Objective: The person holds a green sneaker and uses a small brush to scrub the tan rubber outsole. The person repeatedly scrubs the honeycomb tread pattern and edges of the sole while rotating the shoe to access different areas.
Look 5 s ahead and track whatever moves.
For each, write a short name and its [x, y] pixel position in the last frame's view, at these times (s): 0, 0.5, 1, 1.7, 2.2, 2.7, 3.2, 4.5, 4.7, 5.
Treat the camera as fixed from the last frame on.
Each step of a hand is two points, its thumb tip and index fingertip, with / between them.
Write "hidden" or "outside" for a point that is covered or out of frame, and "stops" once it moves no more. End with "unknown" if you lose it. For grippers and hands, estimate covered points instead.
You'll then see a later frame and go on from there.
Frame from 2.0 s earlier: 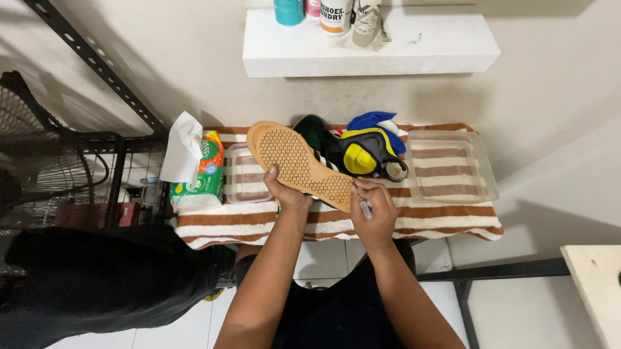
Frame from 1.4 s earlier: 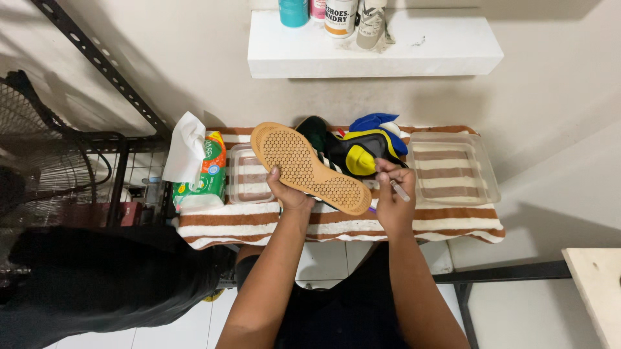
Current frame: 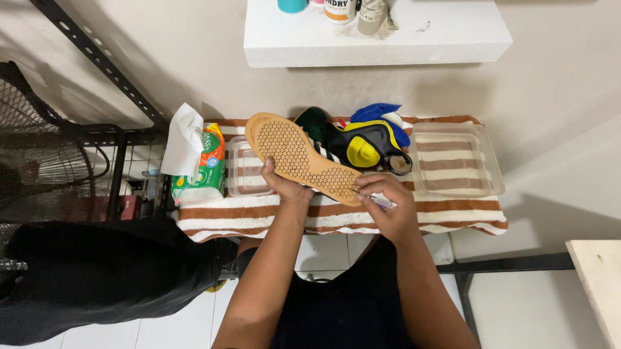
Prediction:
small pen-like brush with clear handle: [379, 201] [359, 197] [356, 199] [359, 191] [367, 196] [360, 202] [351, 207] [351, 213] [351, 218] [370, 201]
left hand: [266, 156]/[274, 137] [267, 155]/[274, 136] [269, 152]/[277, 135] [273, 152]/[280, 134] [271, 153]/[278, 136] [271, 151]/[278, 135] [269, 152]/[276, 136] [271, 150]/[282, 136] [272, 150]/[282, 137] [282, 155]/[291, 140]
right hand: [358, 192]/[364, 192] [342, 194]/[345, 194] [342, 194]/[342, 198] [338, 193]/[344, 190] [343, 193]/[353, 194] [339, 197]/[346, 198] [333, 196]/[339, 199] [330, 199]/[336, 204] [331, 199]/[336, 205] [349, 186]/[357, 195]

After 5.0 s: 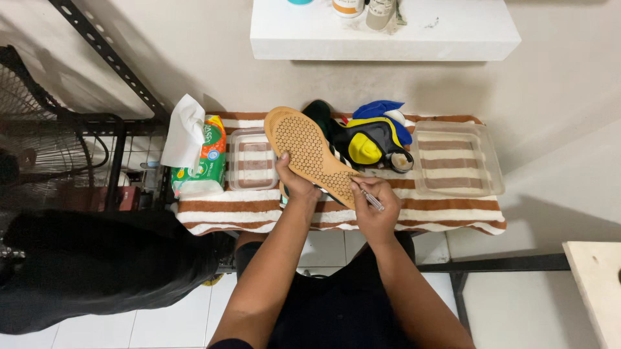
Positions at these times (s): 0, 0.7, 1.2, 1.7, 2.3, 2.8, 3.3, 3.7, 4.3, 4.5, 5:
small pen-like brush with clear handle: [371, 198] [362, 206] [357, 208] [350, 217] [362, 202] [359, 190] [390, 183] [385, 168] hidden hidden hidden
left hand: [282, 150]/[291, 135] [274, 145]/[282, 130] [274, 149]/[281, 133] [277, 147]/[285, 131] [278, 146]/[289, 131] [280, 145]/[289, 130] [282, 143]/[294, 131] [266, 148]/[280, 131] [264, 145]/[281, 127] [267, 146]/[284, 128] [273, 148]/[290, 130]
right hand: [350, 183]/[358, 191] [341, 195]/[350, 199] [339, 197]/[348, 202] [338, 198]/[342, 205] [343, 193]/[348, 194] [342, 190]/[347, 188] [365, 182]/[373, 180] [372, 182]/[380, 177] [376, 135]/[379, 130] [376, 125]/[379, 117] [367, 169]/[369, 165]

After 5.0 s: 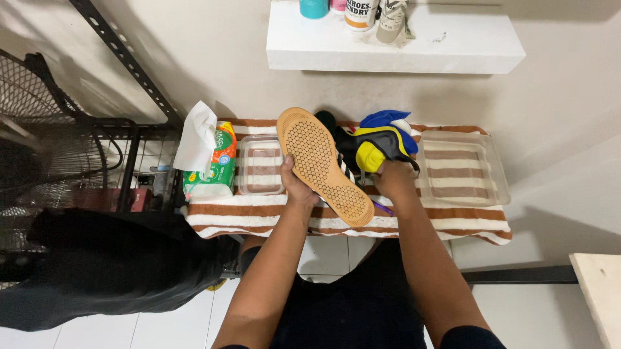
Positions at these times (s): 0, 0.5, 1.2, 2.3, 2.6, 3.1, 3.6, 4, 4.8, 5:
small pen-like brush with clear handle: hidden hidden [384, 183] [358, 196] [351, 195] [349, 193] [346, 201] [348, 198] [358, 192] [355, 193]
left hand: [285, 155]/[302, 138] [279, 150]/[301, 133] [282, 151]/[302, 134] [290, 150]/[309, 136] [293, 153]/[311, 140] [295, 153]/[318, 139] [303, 153]/[320, 141] stops
right hand: [375, 178]/[377, 174] [396, 176]/[395, 173] [375, 184]/[377, 177] [336, 194]/[345, 192] [333, 187]/[338, 191] [339, 183]/[338, 189] [331, 183]/[335, 193] [333, 181]/[341, 192] stops

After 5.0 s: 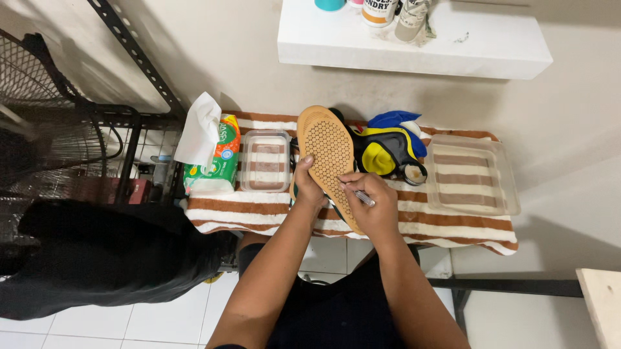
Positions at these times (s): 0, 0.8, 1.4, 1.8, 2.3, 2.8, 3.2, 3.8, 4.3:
small pen-like brush with clear handle: [361, 196] [359, 195] [358, 196] [361, 197] [357, 203] [360, 202] [361, 199] [364, 202] [375, 204]
left hand: [309, 154]/[326, 142] [311, 154]/[334, 144] [311, 156]/[337, 144] [315, 154]/[339, 146] [314, 152]/[340, 148] [326, 155]/[341, 152] [324, 158]/[337, 152] [326, 158]/[342, 152] [317, 155]/[337, 146]
right hand: [341, 184]/[348, 191] [338, 183]/[343, 189] [337, 189]/[345, 192] [340, 187]/[348, 192] [340, 189]/[343, 196] [339, 184]/[348, 193] [339, 185]/[350, 191] [342, 192]/[351, 196] [345, 202]/[356, 202]

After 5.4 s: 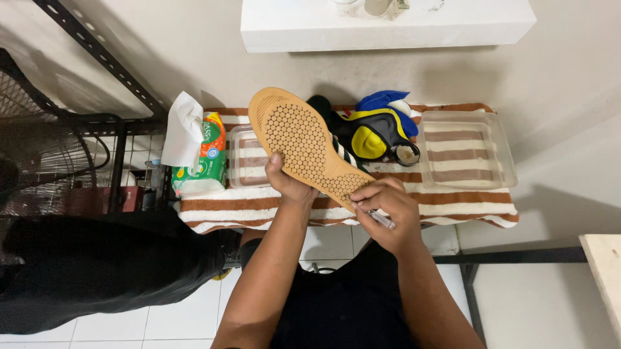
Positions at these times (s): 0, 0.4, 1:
small pen-like brush with clear handle: [379, 217] [401, 210] [428, 173]
left hand: [275, 153]/[280, 122] [267, 155]/[271, 126] [254, 153]/[262, 124]
right hand: [352, 203]/[360, 211] [368, 196]/[382, 202] [411, 171]/[410, 172]

